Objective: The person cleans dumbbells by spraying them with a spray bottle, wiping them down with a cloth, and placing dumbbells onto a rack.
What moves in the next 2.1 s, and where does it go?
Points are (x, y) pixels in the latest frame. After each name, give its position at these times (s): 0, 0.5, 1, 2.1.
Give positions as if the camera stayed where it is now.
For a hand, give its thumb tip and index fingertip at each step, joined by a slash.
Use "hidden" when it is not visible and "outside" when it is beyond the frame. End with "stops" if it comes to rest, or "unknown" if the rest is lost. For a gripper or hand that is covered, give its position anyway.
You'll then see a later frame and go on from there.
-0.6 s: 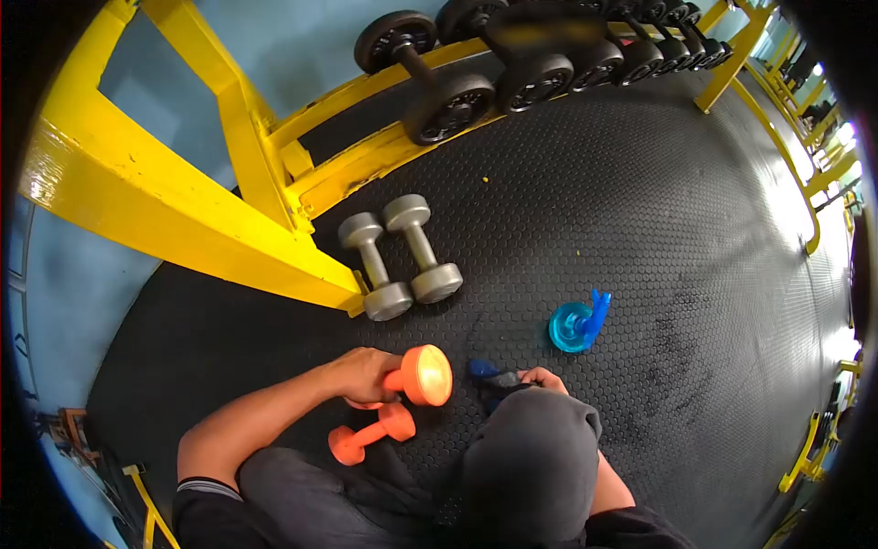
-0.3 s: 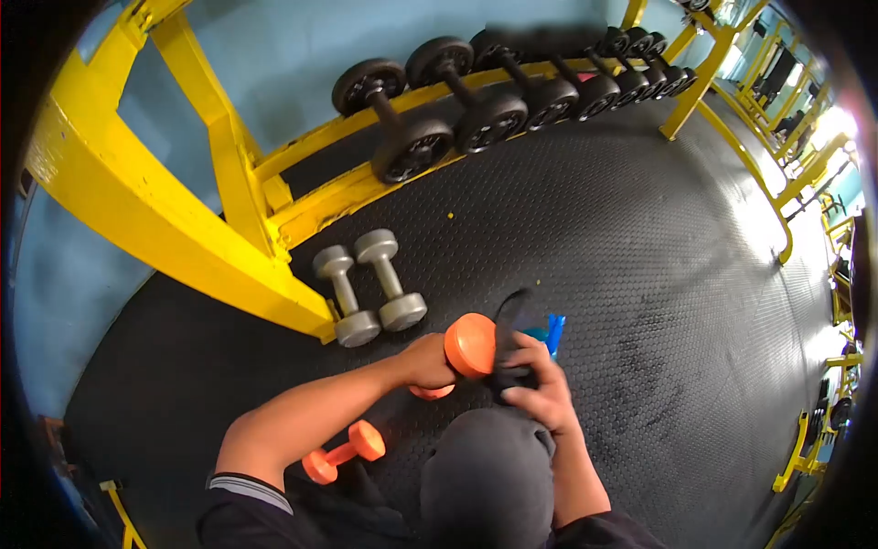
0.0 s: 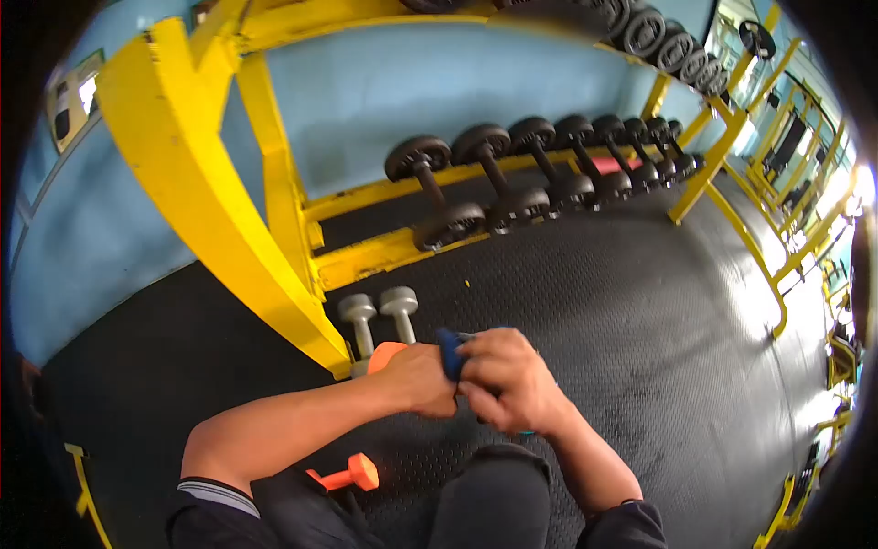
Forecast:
orange dumbbell: (395, 364) (412, 332) (411, 314) (399, 306)
dark grey and blue cloth: (454, 354) (411, 297) (450, 313) (403, 347)
left hand: (445, 404)/(446, 392) (450, 308)/(460, 294) (416, 280)/(446, 280) (436, 297)/(397, 246)
right hand: (473, 396)/(469, 382) (406, 345)/(422, 282) (424, 320)/(447, 294) (396, 353)/(399, 340)

